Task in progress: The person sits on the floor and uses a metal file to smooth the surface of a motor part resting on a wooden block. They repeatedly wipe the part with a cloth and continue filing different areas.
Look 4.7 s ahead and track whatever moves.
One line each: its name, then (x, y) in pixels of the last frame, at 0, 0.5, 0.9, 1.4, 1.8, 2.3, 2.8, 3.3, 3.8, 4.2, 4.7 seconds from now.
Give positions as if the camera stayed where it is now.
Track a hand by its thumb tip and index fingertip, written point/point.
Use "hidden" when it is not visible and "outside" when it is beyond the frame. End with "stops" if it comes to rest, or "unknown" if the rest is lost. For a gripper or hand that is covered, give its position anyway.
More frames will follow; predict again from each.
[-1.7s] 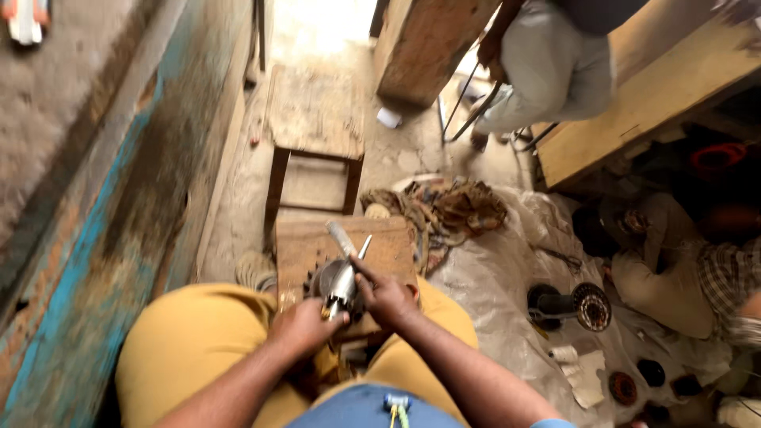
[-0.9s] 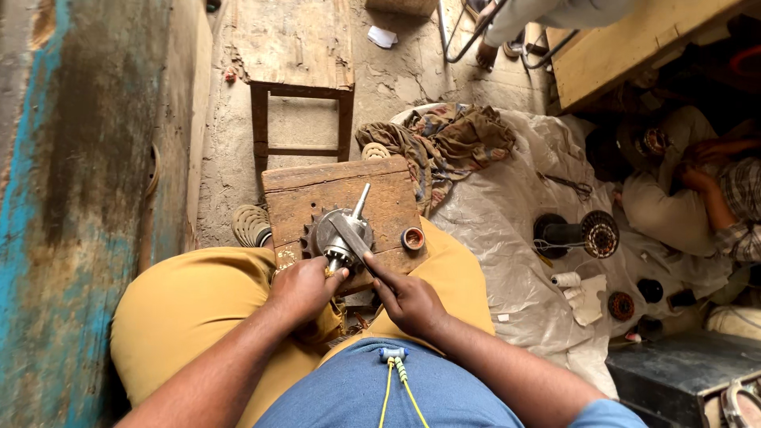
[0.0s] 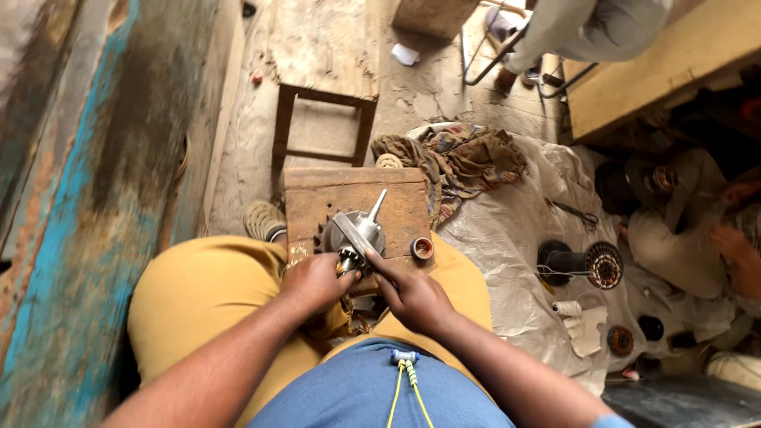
flat metal file: (357, 239) (384, 203) (387, 261) (380, 265) (364, 223) (357, 216) (352, 204) (355, 214) (373, 237) (385, 219) (374, 236)
left hand: (357, 276)/(339, 272) (360, 279)/(334, 278) (370, 275)/(339, 279) (365, 274)/(347, 266) (364, 272)/(344, 270) (364, 272)/(344, 271) (362, 268)/(343, 270) (361, 268)/(340, 272) (360, 269)/(343, 263) (362, 255)/(345, 259) (355, 249)/(348, 266)
right hand: (383, 282)/(368, 251) (395, 239)/(396, 208) (409, 299)/(403, 264) (409, 302)/(390, 264) (391, 261)/(375, 226) (388, 257)/(372, 221) (379, 243)/(366, 210) (384, 251)/(369, 220) (401, 283)/(390, 239) (402, 269)/(396, 223) (386, 278)/(382, 242)

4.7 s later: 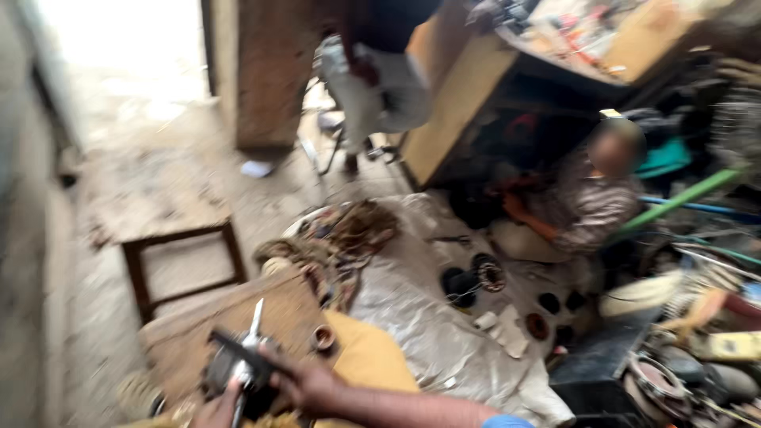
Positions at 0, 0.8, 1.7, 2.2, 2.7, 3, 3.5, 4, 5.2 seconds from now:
flat metal file: (244, 353) (228, 327) (235, 360) (232, 354) (219, 331) (244, 365) (242, 365) (226, 333) (231, 331)
silver motor rotor with shaft: (249, 360) (243, 366) (246, 369) (247, 369) (241, 374) (249, 365) (248, 365) (242, 369) (243, 371)
left hand: (247, 371)/(248, 392) (233, 385)/(235, 412) (236, 389)/(238, 411) (224, 383)/(245, 417) (226, 386)/(242, 421) (235, 381)/(245, 425) (237, 385)/(243, 411) (235, 384)/(236, 411) (258, 406)/(253, 419)
right hand: (272, 388)/(256, 355) (253, 354)/(245, 322) (268, 383)/(254, 353) (266, 383)/(249, 354) (249, 359)/(233, 334) (277, 389)/(257, 361) (276, 392)/(255, 362) (251, 366)/(238, 340) (253, 360)/(240, 334)

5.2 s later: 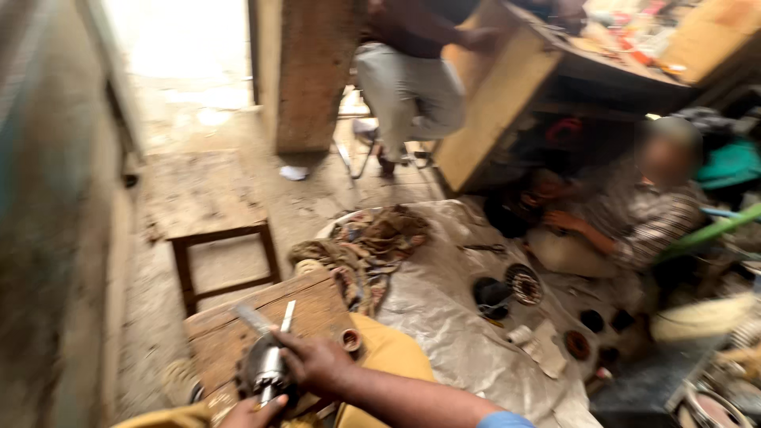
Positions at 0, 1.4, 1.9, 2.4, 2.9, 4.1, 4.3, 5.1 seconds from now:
flat metal file: (260, 325) (267, 358) (269, 367) (267, 356) (263, 349) (260, 351) (270, 358) (265, 325)
silver motor rotor with shaft: (274, 363) (279, 356) (277, 358) (278, 356) (275, 358) (258, 372) (265, 368) (273, 362)
left hand: (285, 398)/(281, 409) (289, 392)/(285, 408) (287, 392)/(285, 404) (289, 390)/(284, 409) (288, 392)/(279, 423) (283, 400)/(270, 389) (282, 409)/(272, 387) (281, 404)/(267, 402)
right hand: (280, 354)/(268, 328) (296, 387)/(281, 360) (301, 396)/(283, 366) (293, 382)/(277, 354) (289, 378)/(274, 353) (288, 385)/(275, 358) (298, 395)/(285, 364) (287, 358)/(275, 330)

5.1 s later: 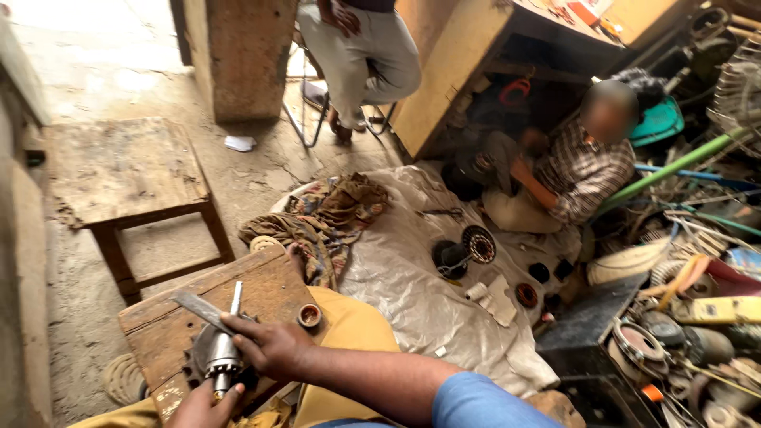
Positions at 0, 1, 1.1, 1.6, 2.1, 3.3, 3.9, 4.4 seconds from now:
flat metal file: (208, 311) (187, 308) (206, 316) (202, 314) (189, 309) (195, 353) (189, 325) (193, 319)
left hand: (238, 389)/(223, 388) (239, 390)/(236, 393) (243, 391)/(237, 396) (246, 390)/(236, 401) (238, 387)/(234, 392) (238, 390)/(232, 395) stops
right hand: (236, 342)/(221, 315) (225, 342)/(210, 316) (235, 346)/(218, 320) (226, 347)/(213, 318) (221, 336)/(204, 309) (239, 373)/(216, 348) (230, 349)/(209, 327) (230, 343)/(210, 320)

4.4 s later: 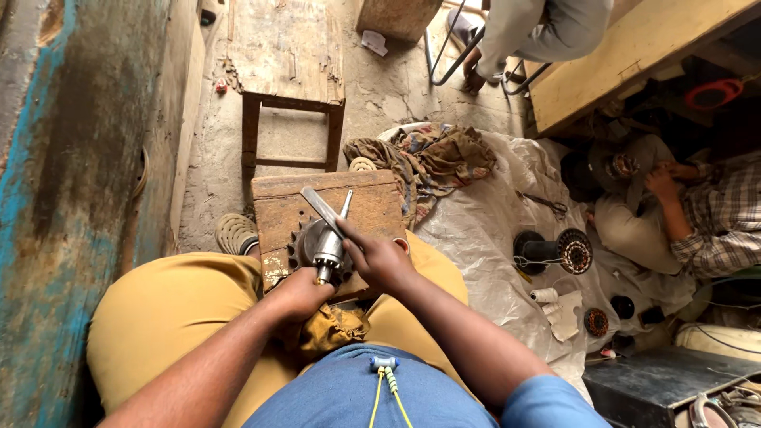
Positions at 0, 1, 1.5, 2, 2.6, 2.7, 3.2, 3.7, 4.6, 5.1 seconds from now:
flat metal file: (326, 213) (357, 248) (359, 249) (357, 245) (354, 248) (353, 247) (334, 244) (330, 223) (325, 222) (332, 229)
left hand: (331, 290)/(323, 294) (321, 287)/(309, 290) (332, 283)/(307, 285) (328, 287)/(306, 289) (321, 291)/(307, 300) (320, 289)/(309, 297) (326, 262)/(317, 289) (328, 262)/(319, 295) stops
right hand: (346, 249)/(338, 221) (374, 293)/(369, 260) (371, 289)/(369, 256) (370, 286)/(370, 254) (368, 292)/(368, 259) (369, 291)/(368, 259) (360, 285)/(351, 255) (350, 261)/(343, 231) (348, 261)/(342, 231) (354, 268)/(350, 237)

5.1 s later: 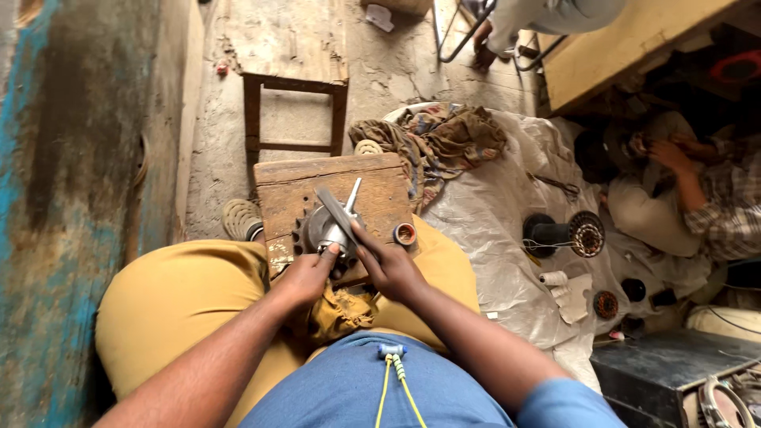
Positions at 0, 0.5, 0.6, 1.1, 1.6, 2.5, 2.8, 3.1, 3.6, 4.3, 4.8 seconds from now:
flat metal file: (339, 215) (342, 220) (335, 205) (340, 207) (338, 210) (385, 240) (356, 245) (348, 245) (330, 206) (331, 230) (335, 235)
left hand: (337, 247)/(330, 278) (336, 247)/(335, 280) (335, 247)/(334, 281) (333, 246)/(333, 279) (332, 244)/(330, 278) (339, 269)/(325, 269) (339, 264)/(327, 271) (335, 256)/(333, 273) (339, 260)/(327, 277) stops
right hand: (361, 254)/(357, 223) (364, 261)/(358, 229) (355, 244)/(350, 213) (360, 248)/(357, 217) (355, 249)/(352, 218) (395, 278)/(390, 250) (377, 278)/(371, 252) (380, 282)/(368, 243) (360, 241)/(347, 206) (364, 265)/(352, 230) (369, 272)/(357, 235)

